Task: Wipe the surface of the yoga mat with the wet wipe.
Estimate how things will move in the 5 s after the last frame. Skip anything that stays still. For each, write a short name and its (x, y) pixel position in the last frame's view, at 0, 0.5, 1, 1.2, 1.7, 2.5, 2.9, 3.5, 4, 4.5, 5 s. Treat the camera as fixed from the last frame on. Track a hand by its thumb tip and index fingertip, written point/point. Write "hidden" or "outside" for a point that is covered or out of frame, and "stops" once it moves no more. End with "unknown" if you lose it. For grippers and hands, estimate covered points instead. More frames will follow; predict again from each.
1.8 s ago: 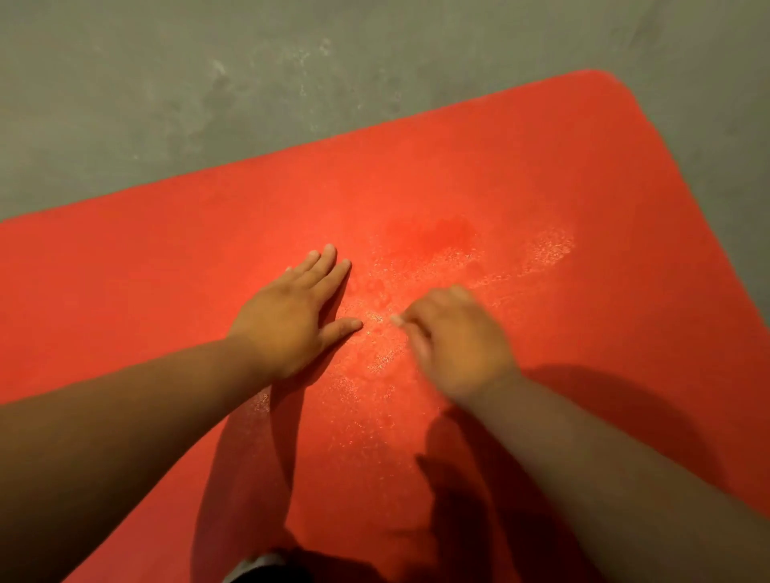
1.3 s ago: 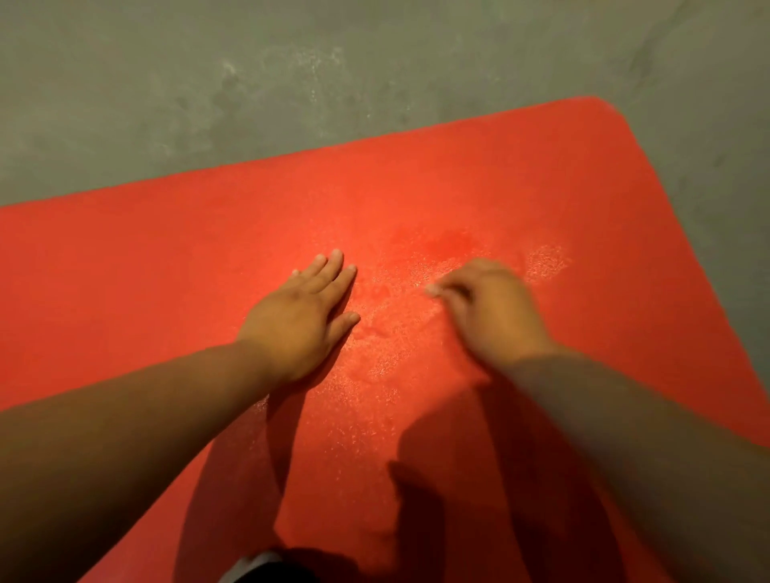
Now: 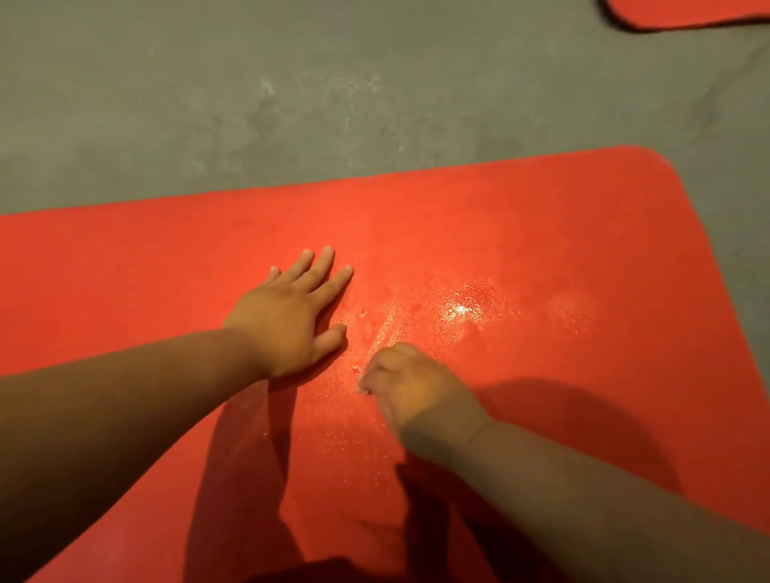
small crumpled white wet wipe: (362, 387) (413, 355) (469, 324) (508, 272) (482, 314) (462, 341) (432, 290) (391, 222) (424, 190) (443, 200) (412, 173)
left hand: (346, 329)/(349, 261) (346, 329)/(352, 262) (353, 327)/(350, 260) (352, 327)/(351, 262) (353, 318)/(348, 263) (457, 340)/(449, 340) (399, 308)/(392, 310) (387, 219)/(387, 223) (418, 186)/(417, 191) (433, 194)/(437, 196) (376, 233)/(381, 190)
right hand: (378, 401)/(363, 404) (424, 361)/(408, 357) (484, 313)/(465, 315) (520, 275)/(513, 273) (489, 316)/(489, 324) (555, 343)/(560, 322) (452, 315)/(526, 251) (451, 310)/(528, 244) (450, 311)/(527, 244) (453, 312)/(528, 245) (415, 202)/(416, 170)

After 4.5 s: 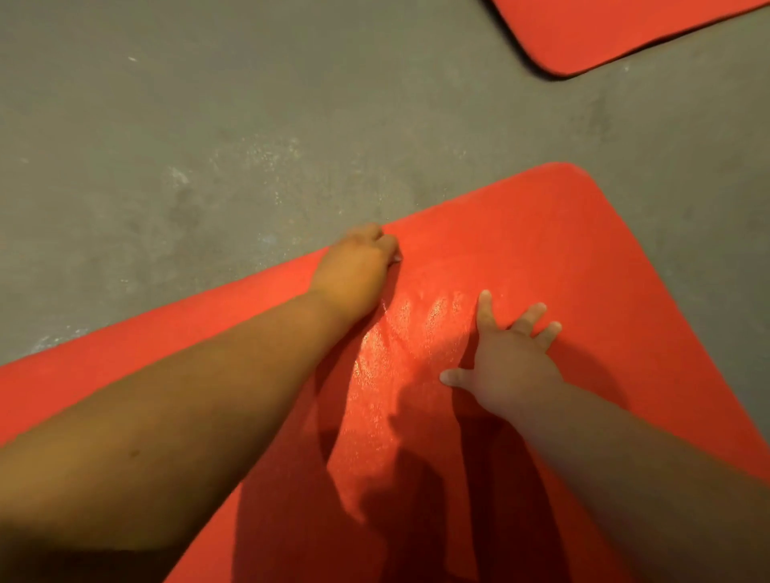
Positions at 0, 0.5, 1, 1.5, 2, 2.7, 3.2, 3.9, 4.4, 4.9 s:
small crumpled white wet wipe: (397, 258) (362, 245) (339, 255) (333, 270) (359, 297) (466, 228) (489, 231) (433, 411) (438, 448) (464, 458)
left hand: (386, 257)/(389, 255) (340, 308)/(333, 261) (343, 307)/(322, 263) (349, 327)/(320, 259) (350, 323)/(323, 254) (350, 328)/(328, 293) (382, 374)/(355, 275) (381, 376)/(358, 272) (386, 375)/(378, 304) (424, 461)/(431, 350)
right hand: (438, 369)/(487, 285) (372, 274)/(364, 239) (337, 248)/(341, 246) (338, 269)/(337, 272) (364, 287)/(359, 288) (474, 224)/(473, 226) (502, 230)/(493, 227) (449, 430)/(447, 429) (452, 452)/(436, 451) (478, 460)/(458, 453)

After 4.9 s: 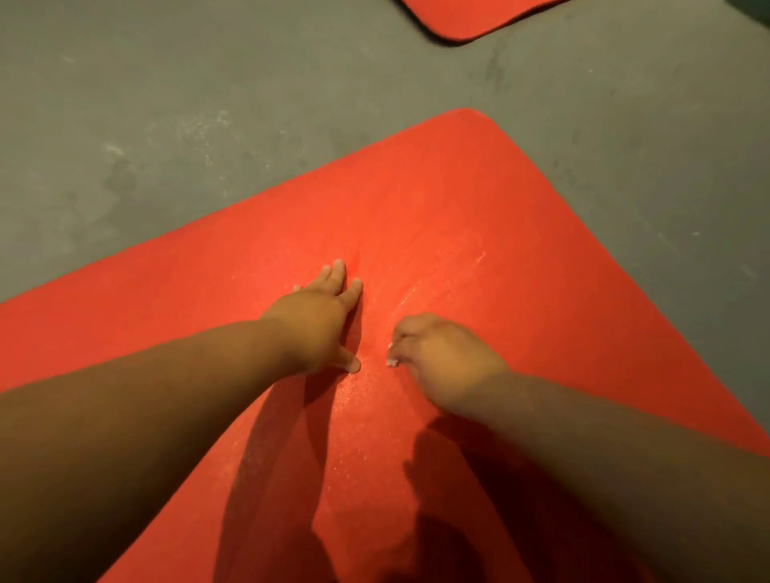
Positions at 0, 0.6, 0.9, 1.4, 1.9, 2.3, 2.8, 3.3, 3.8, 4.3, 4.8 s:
small crumpled white wet wipe: (392, 359) (511, 322) (434, 458) (475, 457) (549, 482) (564, 494) (559, 560) (571, 569) (632, 569) (724, 521) outside
left hand: (357, 369)/(357, 272) (356, 367)/(359, 268) (414, 402)/(435, 309) (414, 408)/(472, 334) (452, 427)/(492, 359) (543, 465)/(571, 357) (518, 468)/(573, 368) (512, 463)/(573, 367) (505, 451)/(569, 368) (505, 449)/(567, 380) (497, 440)/(559, 380)
right hand: (404, 357)/(388, 358) (523, 326)/(512, 323) (448, 472)/(436, 472) (488, 477)/(486, 478) (558, 494)/(560, 503) (575, 513)/(565, 521) (572, 566)/(569, 573) outside (646, 572)/(631, 575) (741, 538)/(724, 530) outside

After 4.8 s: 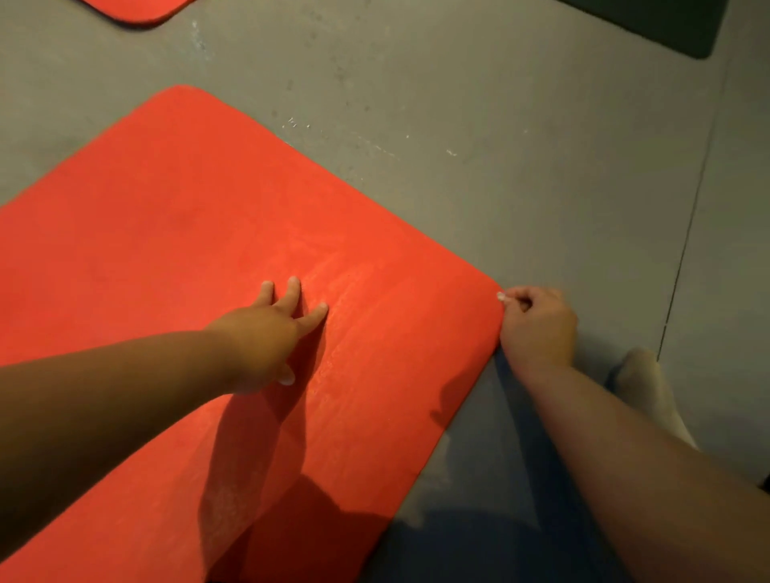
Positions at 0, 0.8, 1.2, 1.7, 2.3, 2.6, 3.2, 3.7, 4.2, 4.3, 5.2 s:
small crumpled white wet wipe: (502, 297) (486, 291) (504, 320) (434, 268) (463, 308) (423, 259) (474, 289) (411, 273) (434, 241) (418, 243) (285, 256)
left hand: (285, 373)/(326, 300) (285, 375)/(328, 300) (287, 376)/(329, 300) (291, 336)/(318, 261) (310, 388)/(326, 284) (331, 407)/(332, 301) (319, 404)/(327, 298) (403, 338)/(370, 269) (431, 270)/(422, 229) (443, 259)/(445, 239) (303, 317)/(303, 328)
right hand: (507, 297)/(504, 298) (494, 290)/(487, 289) (498, 314)/(497, 317) (428, 256)/(432, 256) (464, 296)/(463, 298) (430, 254)/(431, 256) (482, 290)/(482, 297) (425, 254)/(403, 255) (467, 227)/(446, 237) (474, 222)/(455, 232) (450, 275)/(438, 253)

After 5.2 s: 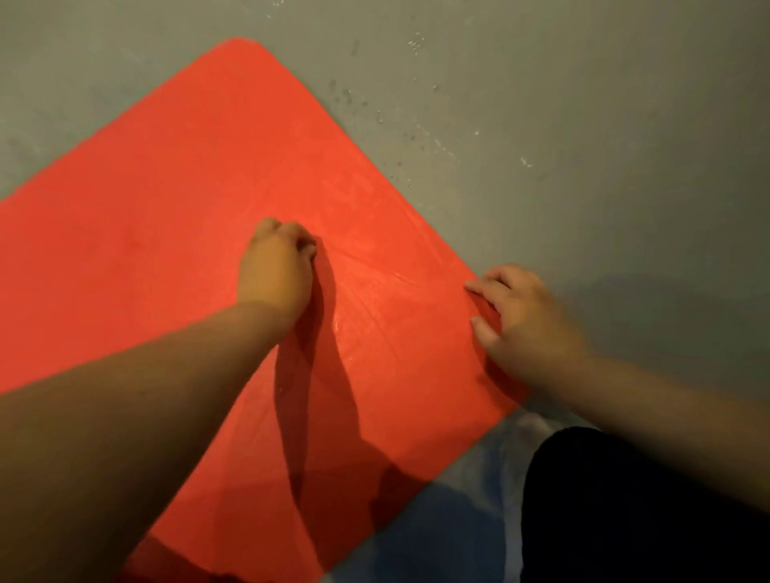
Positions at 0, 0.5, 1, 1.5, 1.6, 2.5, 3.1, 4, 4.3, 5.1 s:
small crumpled white wet wipe: (312, 250) (334, 248) hidden hidden hidden hidden hidden hidden hidden hidden
left hand: (317, 318)/(316, 327) (328, 248)/(327, 249) (292, 258)/(292, 260) (280, 322)/(281, 324) (356, 384)/(355, 386) (354, 253)/(359, 252) (450, 328)/(453, 325) (452, 282)/(457, 285) (409, 212)/(408, 216) (499, 307)/(490, 316)
right hand: (478, 320)/(473, 287) (496, 301)/(489, 283) (495, 302)/(485, 288) (496, 316)/(491, 294) (495, 315)/(491, 295) (497, 287)/(488, 288) (517, 276)/(504, 277) (533, 285)/(522, 263) (538, 288)/(524, 265) (547, 251)/(535, 248)

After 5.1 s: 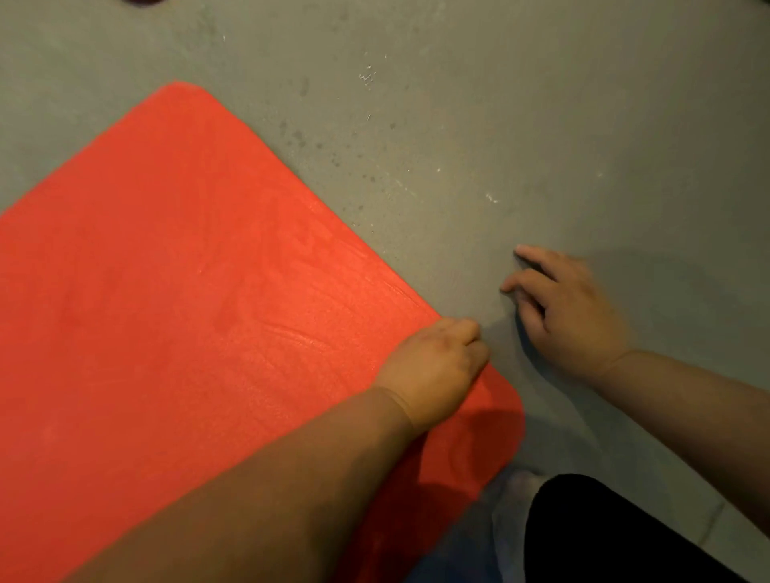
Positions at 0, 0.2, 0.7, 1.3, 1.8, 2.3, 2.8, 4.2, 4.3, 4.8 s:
small crumpled white wet wipe: hidden hidden hidden hidden hidden hidden (286, 301) (105, 354) (102, 332) (240, 233)
left hand: (474, 363)/(467, 368) (355, 249)/(360, 249) (280, 193)/(286, 192) (290, 224)/(299, 225) (278, 234)/(288, 235) (281, 273)/(290, 277) (282, 316)/(289, 324) (119, 345)/(62, 356) (107, 329)/(38, 325) (242, 243)/(220, 235)
right hand: (520, 293)/(507, 288) (488, 279)/(479, 271) (414, 283)/(414, 279) (387, 279)/(388, 274) (370, 274)/(366, 244) (365, 280)/(359, 251) (359, 303)/(352, 270) (210, 316)/(218, 328) (166, 284)/(179, 295) (239, 226)/(237, 226)

